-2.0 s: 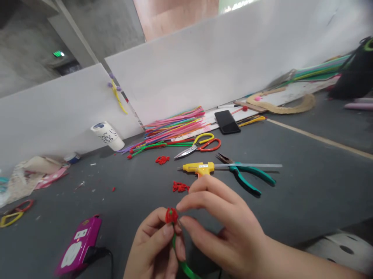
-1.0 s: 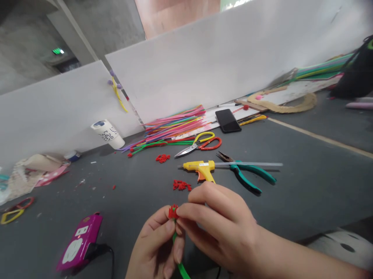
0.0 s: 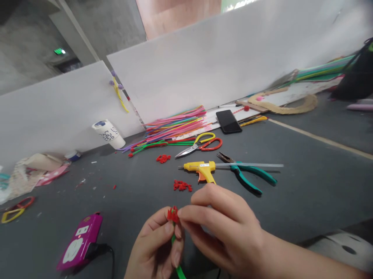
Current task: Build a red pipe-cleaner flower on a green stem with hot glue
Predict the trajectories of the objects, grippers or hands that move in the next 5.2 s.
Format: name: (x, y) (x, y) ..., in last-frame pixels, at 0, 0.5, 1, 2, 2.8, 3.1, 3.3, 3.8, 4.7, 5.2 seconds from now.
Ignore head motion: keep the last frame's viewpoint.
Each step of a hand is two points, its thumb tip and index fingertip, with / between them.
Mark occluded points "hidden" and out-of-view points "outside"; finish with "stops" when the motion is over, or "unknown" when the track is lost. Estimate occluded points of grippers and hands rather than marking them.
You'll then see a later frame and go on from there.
red pipe-cleaner flower on green stem: (173, 219) (172, 217) (163, 219) (168, 212) (152, 208) (143, 211) (139, 209) (148, 203) stops
yellow hot glue gun: (202, 168) (202, 168) (199, 170) (197, 172) (202, 169) (199, 163) (200, 154) (210, 188) (208, 226) (210, 236)
left hand: (174, 220)/(177, 233) (174, 217)/(176, 225) (166, 218)/(167, 223) (175, 214)/(174, 225) (152, 208)/(155, 213) (143, 210)/(147, 214) (140, 208)/(145, 213) (148, 203)/(153, 206) (150, 206)/(155, 208) (153, 205)/(155, 209)
right hand: (190, 218)/(182, 223) (198, 181)/(210, 194) (198, 177)/(206, 181) (184, 218)/(183, 230) (201, 177)/(207, 175) (197, 171)/(199, 168) (195, 171)/(195, 171) (197, 218)/(192, 208) (191, 241)/(192, 248) (187, 241)/(202, 262)

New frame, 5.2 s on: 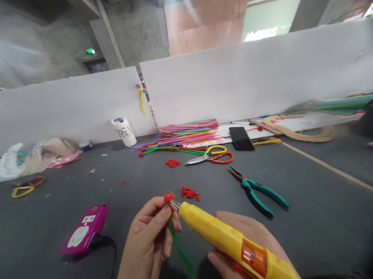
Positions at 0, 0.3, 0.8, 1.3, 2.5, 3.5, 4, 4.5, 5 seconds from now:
red pipe-cleaner flower on green stem: (169, 203) (169, 203) (169, 203) (169, 203) (152, 192) (165, 196) (175, 198) (181, 200) (184, 207)
yellow hot glue gun: (233, 243) (228, 248) (226, 250) (226, 251) (223, 210) (219, 177) stops
small red pipe-cleaner petal: hidden hidden hidden hidden hidden hidden (197, 198) (186, 201) (191, 205)
left hand: (173, 204)/(173, 209) (174, 205)/(173, 205) (172, 204)/(171, 204) (172, 205)/(171, 204) (156, 193)/(157, 196) (168, 194)/(170, 202) (178, 198)/(180, 205) (186, 203)/(187, 203) (188, 211)/(187, 210)
right hand: (207, 244)/(221, 268) (203, 246)/(233, 265) (206, 248)/(231, 267) (206, 246)/(230, 269) (209, 218)/(215, 219) (194, 198)/(192, 189) (190, 192)/(192, 191) (189, 203)/(189, 208) (194, 203)/(196, 207)

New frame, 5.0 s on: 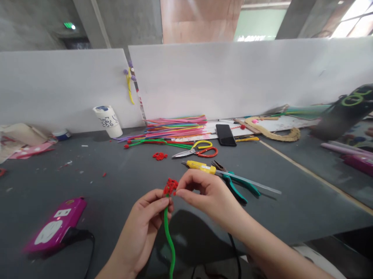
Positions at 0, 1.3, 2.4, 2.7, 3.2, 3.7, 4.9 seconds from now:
red pipe-cleaner flower on green stem: (167, 195) (173, 205) (173, 206) (173, 206) (172, 211) (177, 216) (177, 217)
small red pipe-cleaner petal: (174, 193) (176, 205) (176, 205) (175, 205) hidden hidden hidden
left hand: (171, 199)/(170, 198) (175, 208)/(175, 207) (178, 212)/(177, 210) (178, 210)/(178, 209) (175, 208)/(177, 217) (176, 217)/(179, 219) (176, 218)/(181, 221)
right hand: (178, 191)/(179, 194) (183, 214)/(177, 211) (187, 218)/(178, 214) (185, 218)/(179, 217) (197, 201)/(193, 205) (189, 216)/(187, 223) (192, 216)/(190, 226)

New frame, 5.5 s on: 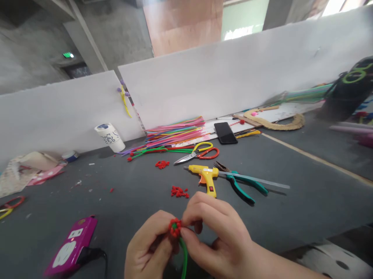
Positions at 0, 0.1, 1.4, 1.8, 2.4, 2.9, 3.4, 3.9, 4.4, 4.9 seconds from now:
red pipe-cleaner flower on green stem: (176, 231) (176, 231) (175, 229) (143, 201) (163, 209) (166, 209) (166, 209) (135, 200) (157, 208) (148, 196)
left hand: (177, 230)/(182, 240) (178, 232)/(182, 241) (175, 225)/(179, 234) (149, 202)/(145, 201) (170, 212)/(167, 213) (172, 210)/(170, 214) (172, 209)/(171, 212) (142, 202)/(142, 205) (166, 211)/(162, 213) (155, 197)/(151, 208)
right hand: (189, 225)/(187, 238) (188, 225)/(187, 239) (189, 199)/(180, 205) (182, 201)/(198, 221) (175, 214)/(171, 219) (176, 216)/(165, 202) (178, 213)/(175, 214) (186, 213)/(179, 208) (169, 214)/(165, 214) (190, 212)/(175, 206)

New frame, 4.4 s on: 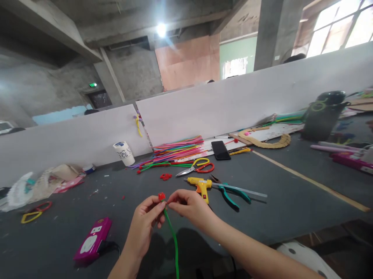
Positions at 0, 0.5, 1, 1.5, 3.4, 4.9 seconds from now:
red pipe-cleaner flower on green stem: (162, 201) (157, 191) (157, 196) (152, 201) (157, 199) (156, 198)
yellow hot glue gun: (201, 184) (201, 184) (201, 184) (199, 185) (179, 199) (176, 202)
left hand: (167, 202)/(165, 205) (161, 192)/(158, 199) (160, 198)/(161, 203) (154, 203)/(157, 207) (162, 200)/(160, 205) (161, 200)/(158, 205)
right hand: (169, 206)/(167, 207) (184, 207)/(174, 203) (185, 204)/(185, 204) (199, 190)/(201, 186) (180, 215)/(187, 230) (182, 228)/(198, 231)

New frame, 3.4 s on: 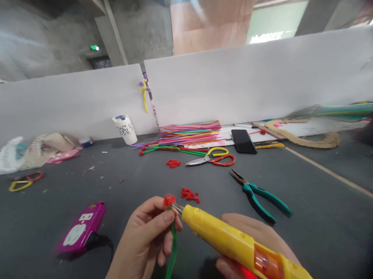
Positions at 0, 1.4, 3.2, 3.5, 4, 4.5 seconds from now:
red pipe-cleaner flower on green stem: (170, 205) (170, 204) (166, 194) (169, 195) (182, 208) (188, 212)
yellow hot glue gun: (242, 246) (229, 249) hidden (214, 183) stops
small red pipe-cleaner petal: hidden hidden hidden hidden (197, 201) (197, 212)
left hand: (180, 210)/(174, 214) (179, 211)/(172, 217) (171, 196)/(170, 202) (174, 199)/(173, 205) (186, 212)/(186, 221) (195, 216)/(193, 222)
right hand: (213, 245)/(224, 273) (207, 257)/(239, 272) unknown

